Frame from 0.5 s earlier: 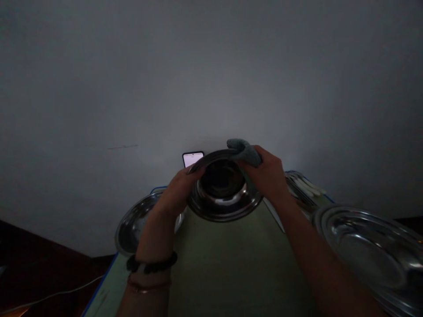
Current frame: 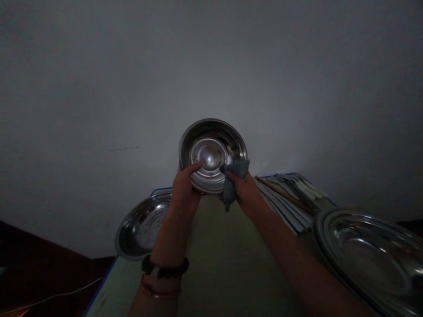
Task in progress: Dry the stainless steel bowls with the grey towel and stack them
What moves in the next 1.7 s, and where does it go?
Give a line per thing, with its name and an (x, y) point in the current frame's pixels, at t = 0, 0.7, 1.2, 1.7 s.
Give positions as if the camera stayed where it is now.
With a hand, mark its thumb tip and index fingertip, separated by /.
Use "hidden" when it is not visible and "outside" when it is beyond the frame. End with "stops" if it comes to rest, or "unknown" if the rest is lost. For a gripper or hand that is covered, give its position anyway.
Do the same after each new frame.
stainless steel bowl: (212, 156) (218, 184) (203, 158) (196, 164)
grey towel: (233, 178) (249, 159) (234, 172) (251, 155)
left hand: (201, 161)/(203, 157) (206, 162)/(216, 162) (177, 147)/(188, 148) (179, 151)/(184, 150)
right hand: (225, 171)/(224, 165) (239, 159)/(244, 164) (232, 161)/(230, 163) (267, 155)/(262, 151)

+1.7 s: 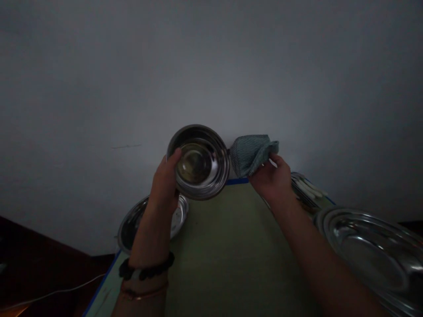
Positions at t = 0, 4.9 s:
grey towel: (252, 154) (217, 195)
right hand: (268, 154)/(263, 151) (214, 208)/(198, 189)

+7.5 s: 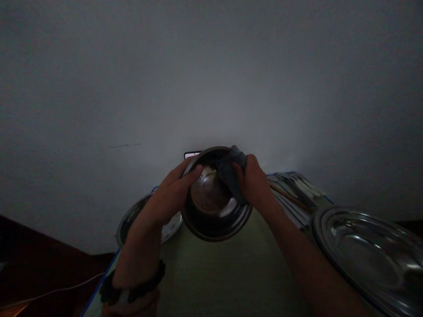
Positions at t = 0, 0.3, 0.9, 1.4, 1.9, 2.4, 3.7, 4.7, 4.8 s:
stainless steel bowl: (214, 192) (209, 208) (215, 183) (231, 153) (235, 165) (216, 170) (205, 141) (207, 155) (208, 160)
grey towel: (233, 173) (222, 174) (240, 169) (258, 163) (267, 161) (252, 163) (240, 155) (236, 167) (237, 166)
left hand: (205, 167)/(210, 155) (198, 169)/(206, 161) (199, 183)/(212, 148) (232, 175)/(204, 147) (212, 176)/(203, 138) (190, 166)/(180, 129) (192, 158)/(151, 117) (203, 176)/(182, 133) (202, 180)/(186, 136)
right hand: (235, 163)/(238, 165) (223, 170)/(232, 171) (242, 158)/(249, 162) (262, 152)/(267, 155) (264, 147)/(277, 149) (248, 148)/(258, 150) (241, 155)/(247, 144) (239, 160)/(239, 157) (240, 160)/(241, 158)

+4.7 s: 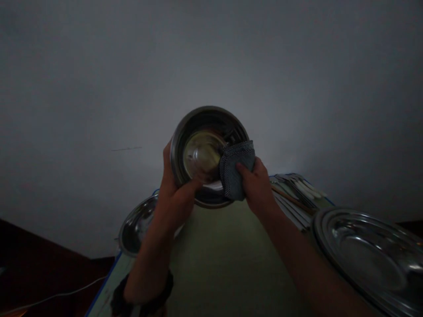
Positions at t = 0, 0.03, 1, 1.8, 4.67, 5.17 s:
stainless steel bowl: (208, 157) (209, 162) (208, 182) (216, 166) (239, 182) (200, 166)
grey towel: (237, 168) (238, 168) (237, 171) (244, 167) hidden (190, 192)
right hand: (239, 162)/(240, 159) (240, 161)/(241, 159) (236, 161)/(240, 166) (247, 156)/(250, 161) unknown

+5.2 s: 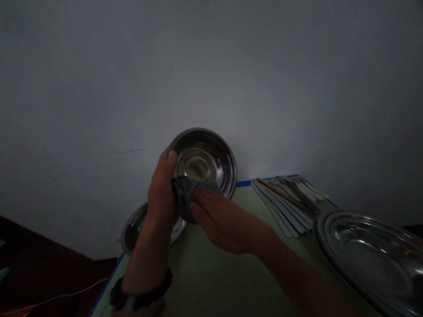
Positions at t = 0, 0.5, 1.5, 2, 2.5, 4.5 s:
stainless steel bowl: (200, 168) (223, 177) (193, 173) (225, 193) (197, 181) (215, 179)
grey towel: (190, 195) (231, 172) (217, 188) (216, 184) (197, 215) (275, 167)
left hand: (174, 150)/(181, 143) (206, 156)/(210, 144) (161, 151)/(180, 146) (192, 156)/(213, 161) (163, 152)/(179, 166) (171, 162)/(175, 171)
right hand: (187, 207)/(176, 190) (215, 181)/(222, 157) (204, 202)/(203, 182) (199, 200)/(199, 171) (186, 226)/(170, 203) (261, 145)/(253, 170)

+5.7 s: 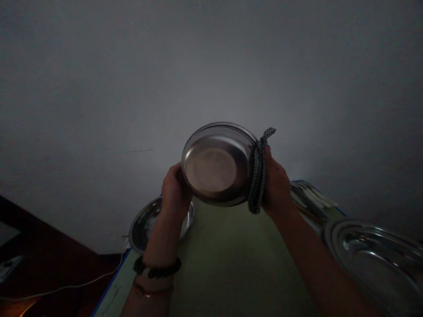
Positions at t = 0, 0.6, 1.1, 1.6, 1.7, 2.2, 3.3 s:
stainless steel bowl: (219, 165) (223, 197) (213, 174) (202, 173) (203, 171) (215, 165) (215, 160)
grey towel: (258, 172) (253, 189) (247, 177) (235, 185) (237, 180) (244, 169) (244, 172)
left hand: (185, 163)/(190, 168) (194, 157)/(195, 178) (184, 162)/(193, 161) (171, 171)/(180, 163) (174, 176)/(180, 165) (200, 179)/(192, 148) (211, 182)/(190, 140)
right hand: (262, 146)/(252, 166) (245, 162)/(248, 182) (244, 164)/(249, 179) (230, 193)/(221, 190) (230, 182)/(221, 179) (236, 171)/(242, 166) (237, 169)/(245, 163)

